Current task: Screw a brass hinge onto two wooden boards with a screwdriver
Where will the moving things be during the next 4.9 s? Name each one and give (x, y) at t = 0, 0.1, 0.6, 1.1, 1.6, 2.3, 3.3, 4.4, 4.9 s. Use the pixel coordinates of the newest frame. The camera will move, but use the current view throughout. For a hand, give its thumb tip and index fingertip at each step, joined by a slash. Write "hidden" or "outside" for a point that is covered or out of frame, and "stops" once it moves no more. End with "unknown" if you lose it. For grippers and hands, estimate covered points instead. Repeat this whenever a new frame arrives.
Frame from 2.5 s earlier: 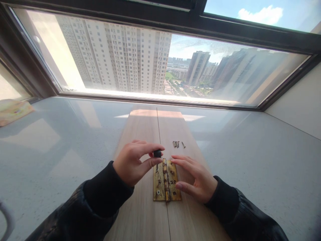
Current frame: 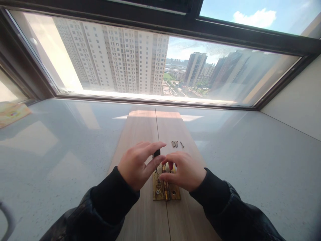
black-handled screwdriver: (156, 156) (157, 156) (157, 157) (156, 157) (156, 157) (153, 160) (139, 150) (151, 164) (153, 166)
small metal screw: (156, 172) (156, 172) hidden hidden hidden hidden (154, 169) (181, 142) hidden
left hand: (161, 156)/(165, 143) (158, 156)/(166, 144) (161, 159)/(169, 148) (160, 160)/(167, 146) (158, 161)/(167, 148) (162, 157)/(157, 157) (146, 141)/(142, 147) (154, 151)/(153, 157) (155, 168)/(156, 167)
right hand: (161, 176)/(163, 167) (164, 173)/(164, 166) (167, 154)/(168, 156) (170, 151)/(171, 155) (162, 169)/(162, 163) (154, 175)/(157, 167) (155, 169)/(155, 170) (182, 141)/(181, 138) (181, 141)/(181, 142)

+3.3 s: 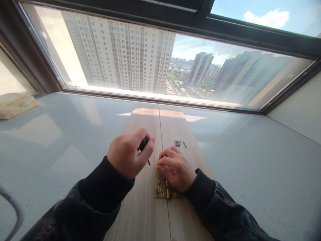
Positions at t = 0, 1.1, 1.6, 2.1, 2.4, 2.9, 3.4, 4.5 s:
black-handled screwdriver: (144, 147) (156, 162) (157, 164) (159, 176) (163, 182) hidden hidden (162, 191)
small metal screw: (157, 167) (185, 142) hidden hidden hidden hidden hidden hidden
left hand: (152, 138)/(147, 145) (159, 149)/(157, 155) (159, 166)/(159, 165) (156, 176)/(155, 179) (162, 181)/(155, 189) (156, 184)/(159, 179) (171, 189)/(154, 191) (156, 190)/(161, 188)
right hand: (158, 167)/(158, 169) (186, 141)/(184, 139) (185, 141)/(184, 142) (184, 142)/(184, 143) (185, 142)/(184, 144) (185, 142)/(184, 144) (185, 142)/(185, 144) (176, 150)/(175, 148)

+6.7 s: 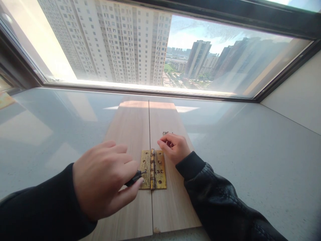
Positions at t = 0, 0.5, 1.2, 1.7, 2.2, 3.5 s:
black-handled screwdriver: (134, 178) (135, 177) (135, 171) (134, 175) hidden (134, 172)
left hand: (139, 175)/(123, 183) (131, 172)/(135, 175) (133, 171)/(130, 172) (130, 175)/(124, 177) (139, 178)/(130, 186) (135, 174)/(122, 176)

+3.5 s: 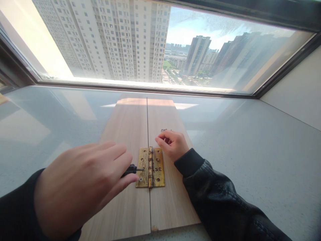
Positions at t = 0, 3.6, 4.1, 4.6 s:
black-handled screwdriver: (130, 170) (135, 164) (127, 165) (109, 154)
left hand: (132, 172)/(119, 174) (141, 158)/(127, 164) (139, 163)/(119, 170) (107, 141)/(101, 157)
right hand: (158, 139)/(159, 143) (158, 139)/(159, 143) (157, 141)/(158, 145) (138, 176)/(147, 168)

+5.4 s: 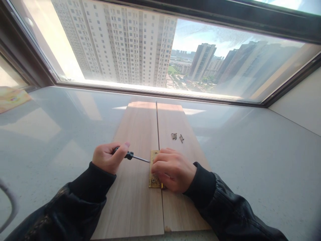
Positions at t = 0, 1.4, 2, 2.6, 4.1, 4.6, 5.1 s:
black-handled screwdriver: (128, 155) (130, 155) (131, 152) (134, 152) (155, 174) (155, 174) (160, 177)
left hand: (128, 143)/(119, 160) (130, 143)/(122, 159) (132, 143)/(128, 154) (137, 148)/(132, 152) (151, 180)/(169, 163) (158, 183)/(164, 171) (158, 183)/(173, 171)
right hand: (161, 174)/(153, 177) (155, 170)/(156, 173) (179, 135)/(181, 136) (187, 131)/(187, 131) (185, 132)/(186, 132) stops

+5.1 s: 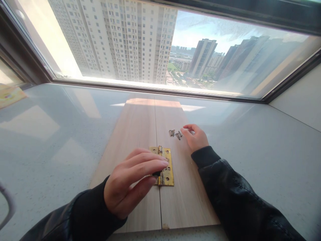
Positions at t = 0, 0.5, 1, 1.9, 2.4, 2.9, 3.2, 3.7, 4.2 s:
black-handled screwdriver: (156, 173) (152, 164) (159, 172) (151, 165) (151, 164) (156, 170) (158, 170) (163, 175) (153, 168)
left hand: (154, 179)/(169, 166) (152, 172)/(159, 157) (159, 178)/(169, 166) (152, 171)/(157, 156) (150, 166)/(156, 156) (154, 178)/(168, 161) (156, 177)/(168, 162) (158, 181)/(174, 162) (156, 175)/(161, 159)

